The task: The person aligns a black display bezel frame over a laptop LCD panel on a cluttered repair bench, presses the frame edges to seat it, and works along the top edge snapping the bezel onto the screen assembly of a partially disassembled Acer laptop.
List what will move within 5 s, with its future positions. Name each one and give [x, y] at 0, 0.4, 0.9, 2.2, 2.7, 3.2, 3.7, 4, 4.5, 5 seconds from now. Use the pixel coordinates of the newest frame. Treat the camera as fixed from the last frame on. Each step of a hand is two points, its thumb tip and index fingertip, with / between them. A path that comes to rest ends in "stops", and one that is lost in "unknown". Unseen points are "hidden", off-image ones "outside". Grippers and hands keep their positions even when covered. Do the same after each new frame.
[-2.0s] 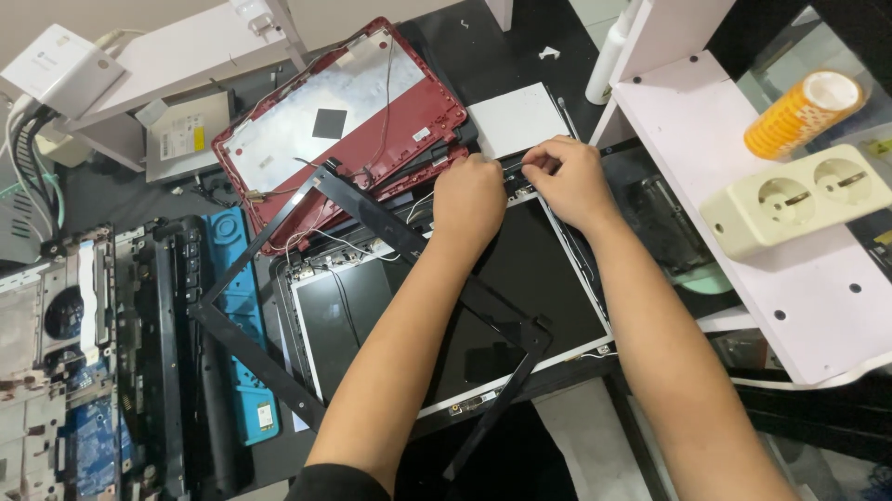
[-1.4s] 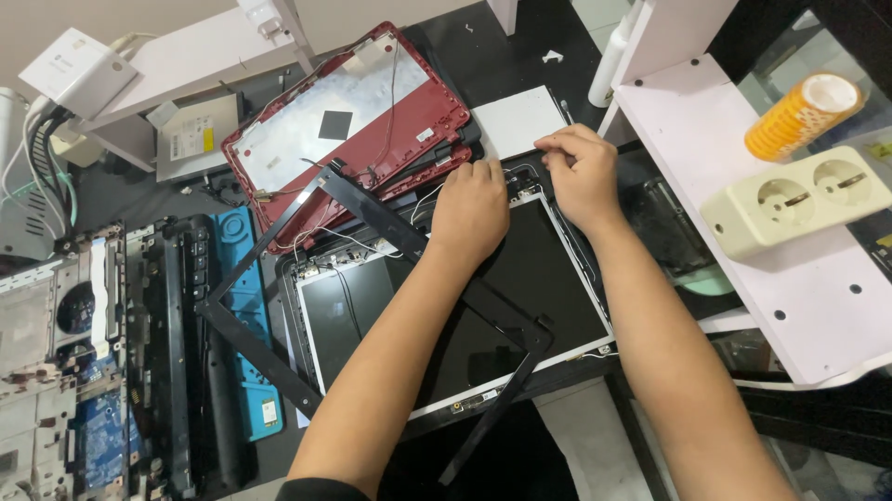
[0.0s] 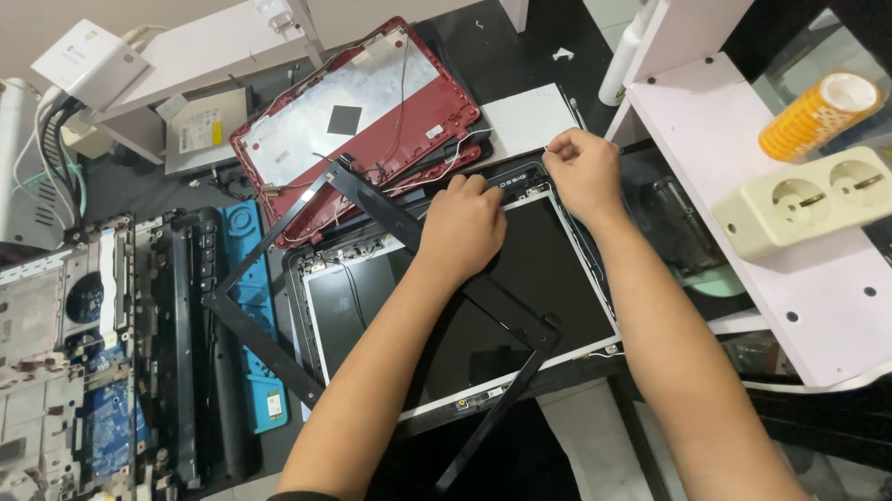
thin white antenna wire: [471, 136] [474, 135] [518, 146] [498, 162] [503, 162] [506, 158] [514, 159] [546, 148] [539, 141] [584, 111]
left hand: [499, 212]/[494, 208] [517, 211]/[533, 173] [508, 171]/[488, 153] [546, 171]/[535, 169] [538, 212]/[528, 176] [543, 218]/[528, 171] [548, 219]/[531, 175] [557, 195]/[532, 159] [568, 112]/[564, 115] [540, 97]/[532, 98]
right hand: [548, 155]/[549, 150] [546, 160]/[539, 153] [554, 159]/[556, 160] [549, 172]/[554, 167] [541, 167]/[557, 170] [536, 155]/[547, 140] [544, 169]/[537, 160] [567, 152]/[584, 161] [574, 164]/[595, 132] [580, 168]/[629, 84]

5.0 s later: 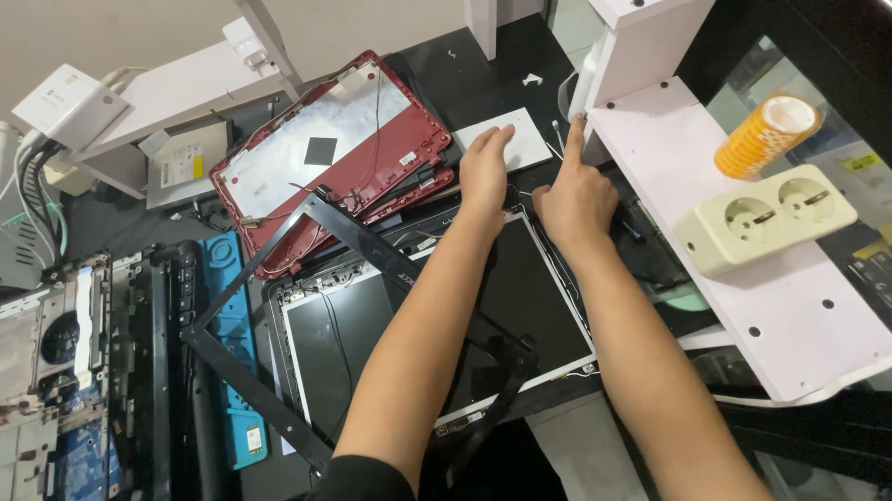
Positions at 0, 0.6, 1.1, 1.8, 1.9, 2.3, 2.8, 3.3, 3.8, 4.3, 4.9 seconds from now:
black Acer display bezel frame: [360, 347] [360, 347] [360, 347] [377, 372] [379, 375] [387, 354] [513, 234] [495, 270] [513, 285] [479, 306] [465, 313]
thin white antenna wire: [544, 143] [498, 114] [540, 109] [498, 91] stops
thin black antenna wire: [343, 352] [343, 352] [343, 352] [343, 352] [343, 352] [343, 352] [302, 330] [262, 308] [254, 307] [242, 296] [250, 296]
left hand: [506, 127]/[501, 127] [484, 178]/[487, 171] [307, 421]/[304, 377] outside/[267, 470] [291, 498]/[268, 467] [316, 498]/[288, 457] [333, 369]/[300, 373] [264, 309]/[266, 310] [249, 309]/[259, 303] [237, 289]/[243, 295] [243, 294]/[245, 296]
right hand: [550, 193]/[590, 113] [533, 182]/[511, 157] [529, 213]/[514, 197] [519, 205]/[526, 177] [482, 219]/[490, 191] [399, 299]/[401, 256] [502, 212]/[492, 181] [516, 229]/[510, 196] [528, 236]/[529, 198] [451, 249]/[459, 203] [289, 340]/[270, 297]

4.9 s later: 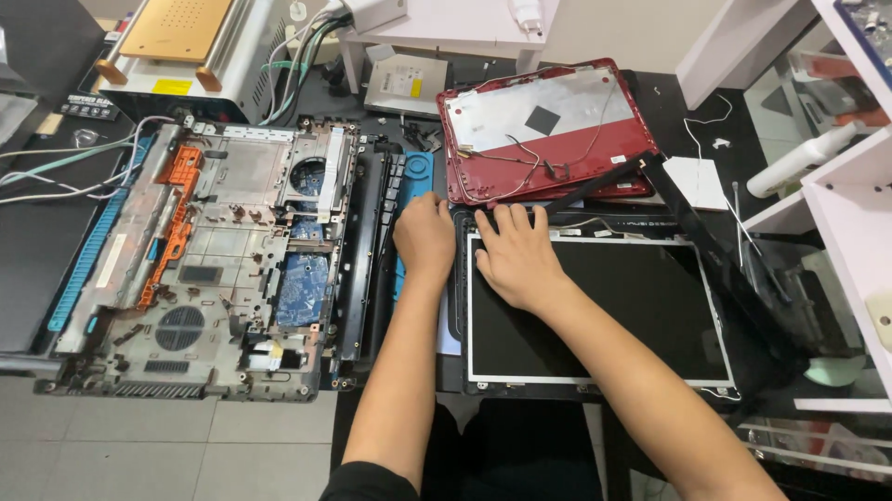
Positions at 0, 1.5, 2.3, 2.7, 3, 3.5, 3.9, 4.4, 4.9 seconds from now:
black Acer display bezel frame: [672, 295] [646, 352] [626, 329] [627, 330] [611, 332] [600, 329] [600, 329] [600, 329] [604, 322]
grey display cable: [592, 220] [592, 220] [592, 220] [592, 220] [600, 217] [586, 221] [579, 225] [576, 229] [608, 219]
left hand: [444, 201]/[439, 204] [478, 232]/[476, 209] [487, 233]/[477, 208] [485, 234]/[475, 207] [480, 238]/[475, 206] [478, 239]/[473, 204] [477, 240]/[480, 204] [499, 234]/[502, 209] [593, 259]/[593, 222]
right hand: [480, 255]/[480, 213] [618, 453]/[631, 405] [611, 415]/[617, 375] [618, 404]/[632, 363] [623, 248]/[622, 216] [609, 234]/[602, 211] [595, 219]/[597, 215] [592, 223]/[598, 220] [650, 249]/[647, 231]

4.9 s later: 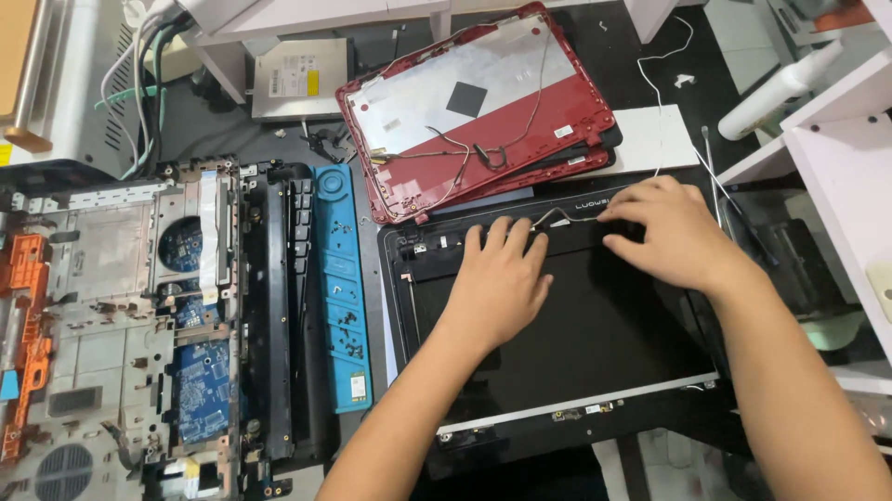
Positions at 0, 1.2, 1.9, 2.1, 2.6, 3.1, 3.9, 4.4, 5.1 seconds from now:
black Acer display bezel frame: [571, 340] [574, 341] [565, 375] stops
grey display cable: [560, 212] [564, 214] [567, 213] [566, 215] [567, 216] [573, 214] [574, 211] [584, 221] [596, 222]
left hand: [545, 278]/[538, 234] [536, 267]/[542, 224] [511, 300]/[515, 267] [513, 303]/[516, 270] [513, 302]/[504, 280] stops
right hand: [611, 245]/[605, 223] [648, 252]/[635, 213] [618, 211]/[608, 195] [587, 230]/[579, 205] [586, 218]/[587, 210] [602, 223]/[598, 211] [614, 201]/[617, 196] [619, 212]/[615, 202] [642, 205]/[638, 195]

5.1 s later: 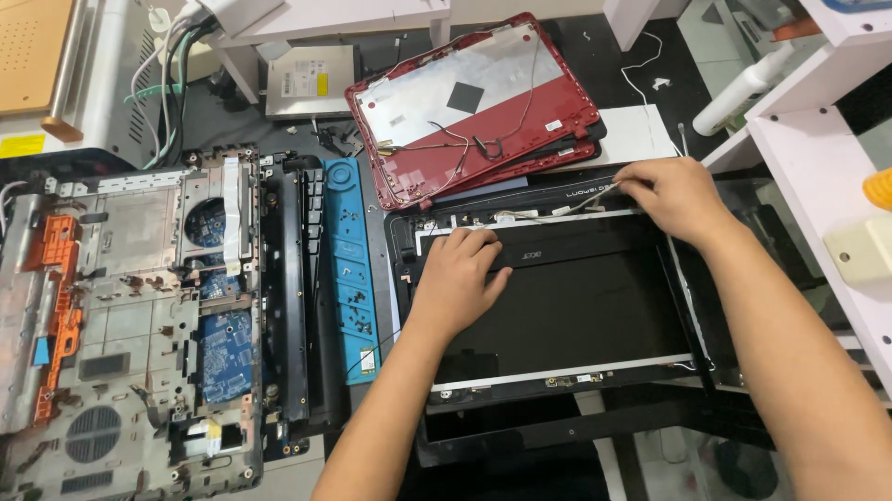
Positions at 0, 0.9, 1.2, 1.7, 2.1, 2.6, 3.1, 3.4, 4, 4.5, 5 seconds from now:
right hand: [623, 185]/[619, 177] [643, 185]/[641, 175] [632, 201]/[626, 183] [609, 197]/[610, 189] [606, 193]/[606, 177] [639, 200]/[642, 187] [646, 185]/[646, 181] [648, 180]/[650, 174] [656, 192]/[657, 184] [658, 194]/[668, 186] [671, 189]/[675, 192]

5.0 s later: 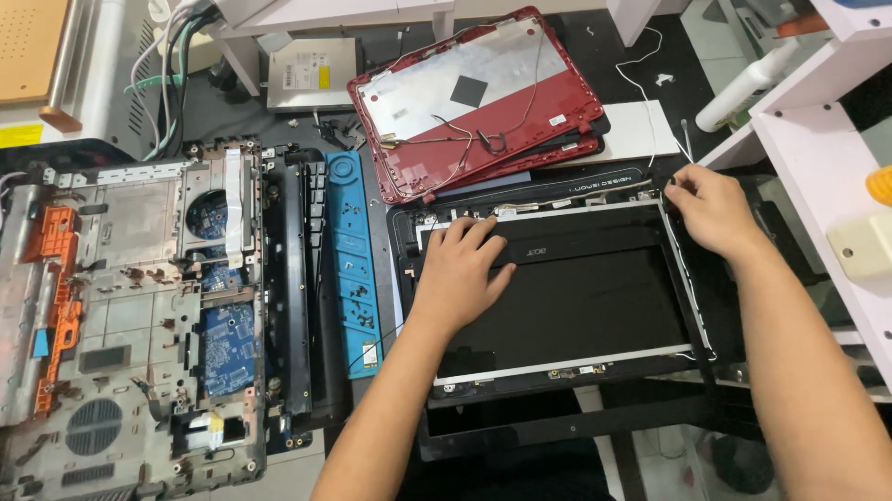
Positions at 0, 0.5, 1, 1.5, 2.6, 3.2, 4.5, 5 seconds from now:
black Acer display bezel frame: [562, 338] [560, 340] [562, 344] [562, 341] [557, 353] stops
grey display cable: [594, 196] [589, 198] [585, 200] [584, 202] [561, 199] [567, 201] stops
left hand: [509, 269]/[499, 244] [509, 270]/[499, 245] [510, 274]/[501, 251] [511, 273]/[502, 249] [549, 272]/[530, 209] [554, 270]/[538, 210] stops
right hand: [671, 184]/[675, 188] [683, 203]/[680, 182] [605, 200]/[600, 192] [610, 200]/[601, 202] [555, 221]/[542, 204] [578, 207]/[573, 200] [598, 209]/[590, 209] [590, 207]/[581, 203]

